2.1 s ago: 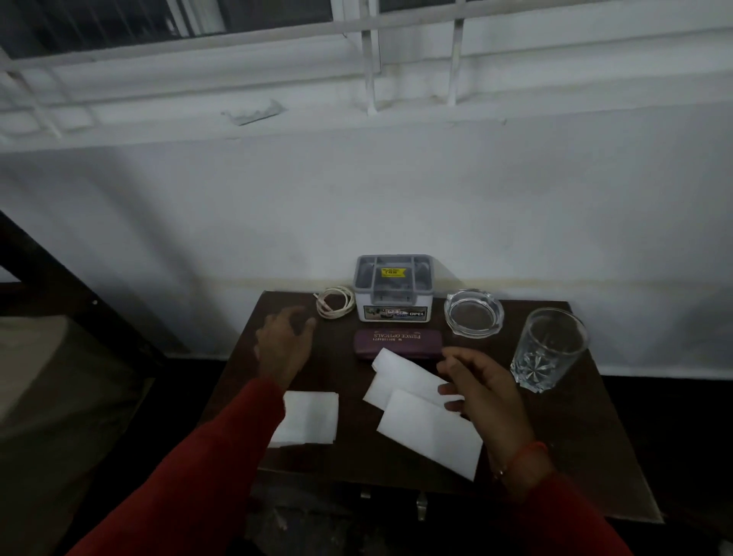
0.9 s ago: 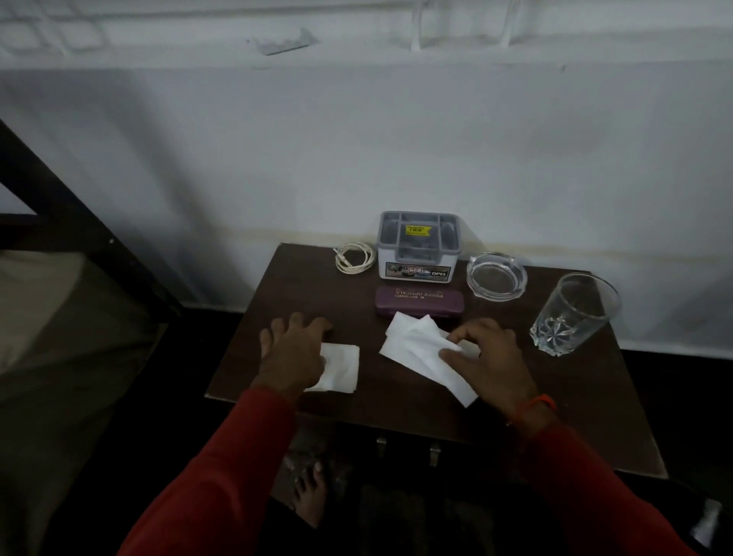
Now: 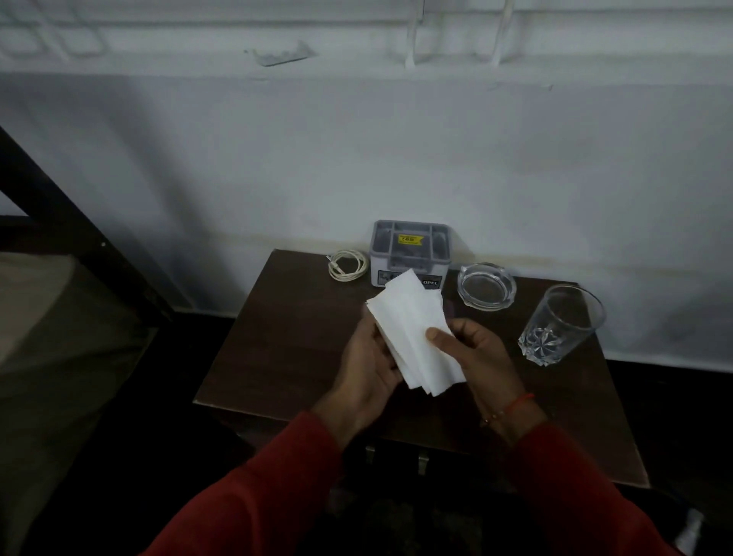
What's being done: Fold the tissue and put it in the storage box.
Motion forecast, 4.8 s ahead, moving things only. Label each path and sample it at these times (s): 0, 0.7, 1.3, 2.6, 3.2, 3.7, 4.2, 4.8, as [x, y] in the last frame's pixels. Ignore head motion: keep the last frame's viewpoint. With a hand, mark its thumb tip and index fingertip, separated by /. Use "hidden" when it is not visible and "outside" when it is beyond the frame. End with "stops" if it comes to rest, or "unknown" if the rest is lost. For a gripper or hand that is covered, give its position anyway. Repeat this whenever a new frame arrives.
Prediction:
white folded tissue: [426, 335] [463, 305] [442, 237] hidden [277, 244] stops
white folded tissue: [396, 327] [372, 297] [367, 305] [365, 274] [340, 279] [349, 265] [334, 282] [337, 275]
white folded tissue: [353, 330] [334, 304] [331, 295] hidden hidden [338, 303] [313, 277] [313, 280]
left hand: [378, 307]/[411, 312] [331, 277]/[363, 276] [344, 281]/[353, 281] [332, 267]/[346, 261] [291, 263]/[354, 248] [330, 268]/[350, 259] [323, 261]/[347, 258] [333, 267]/[338, 264]
right hand: [428, 332]/[429, 333] [468, 308]/[475, 283] [466, 242]/[472, 219] [388, 248]/[384, 248] [359, 249]/[356, 254] [361, 229]/[359, 233] [325, 294]/[340, 285] [363, 281]/[365, 274]

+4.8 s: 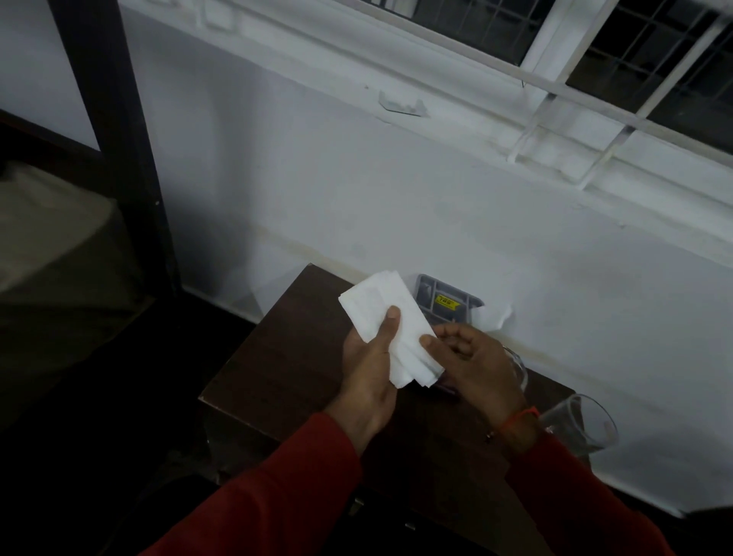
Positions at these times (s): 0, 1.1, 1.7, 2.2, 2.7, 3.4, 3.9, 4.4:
white folded tissue: [403, 323] [461, 300] [461, 276] [453, 291] [439, 279] [436, 290] [428, 280] [428, 280]
white folded tissue: [366, 315] [383, 335] [387, 335] [391, 337] [397, 344] [402, 350] [404, 350] [400, 344]
left hand: [397, 312]/[395, 308] [344, 307]/[375, 310] [350, 303]/[377, 310] [354, 305]/[383, 313] [379, 309]/[390, 317] [388, 315]/[397, 324] [386, 315]/[396, 325] [378, 314]/[389, 320]
right hand: [424, 337]/[428, 331] [485, 300]/[485, 290] [489, 273]/[485, 267] [478, 277]/[470, 276] [439, 262]/[445, 256] [433, 273]/[446, 268] [468, 269]/[461, 257] [452, 261]/[451, 257]

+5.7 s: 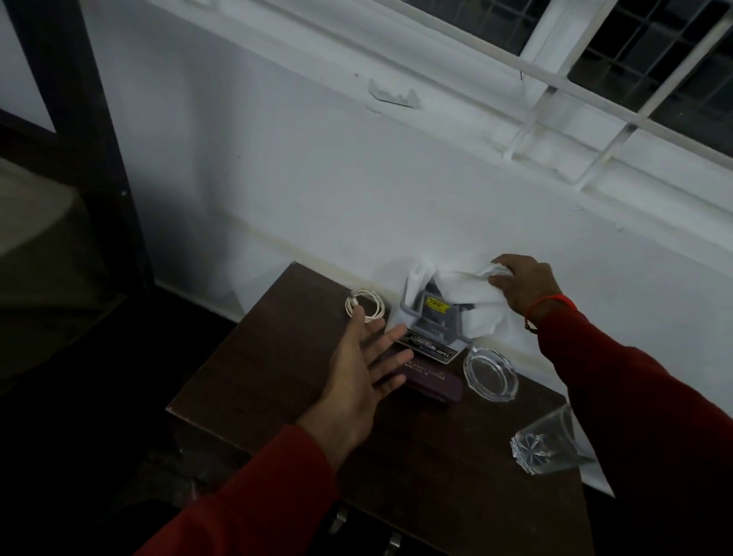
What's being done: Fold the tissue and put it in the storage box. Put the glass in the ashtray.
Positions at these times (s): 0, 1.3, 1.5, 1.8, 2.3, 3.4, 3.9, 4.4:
white folded tissue: [470, 284] [448, 286] [441, 287] [448, 290] stops
clear drinking glass: [553, 441] [553, 441] [553, 441] [553, 441] [553, 441] [579, 416] [557, 362] [524, 363]
left hand: [364, 307]/[389, 321] [375, 311]/[398, 328] [372, 309]/[398, 326] [374, 310]/[399, 326] [405, 331]/[400, 326] [411, 342]/[416, 341] [406, 338]/[414, 339] [404, 337]/[411, 337]
right hand: [494, 281]/[494, 274] [463, 277]/[446, 267] [447, 287]/[437, 281] [457, 283]/[452, 277] [493, 304]/[483, 299] [549, 387]/[568, 375] [528, 350]/[541, 327] [505, 359]/[521, 326]

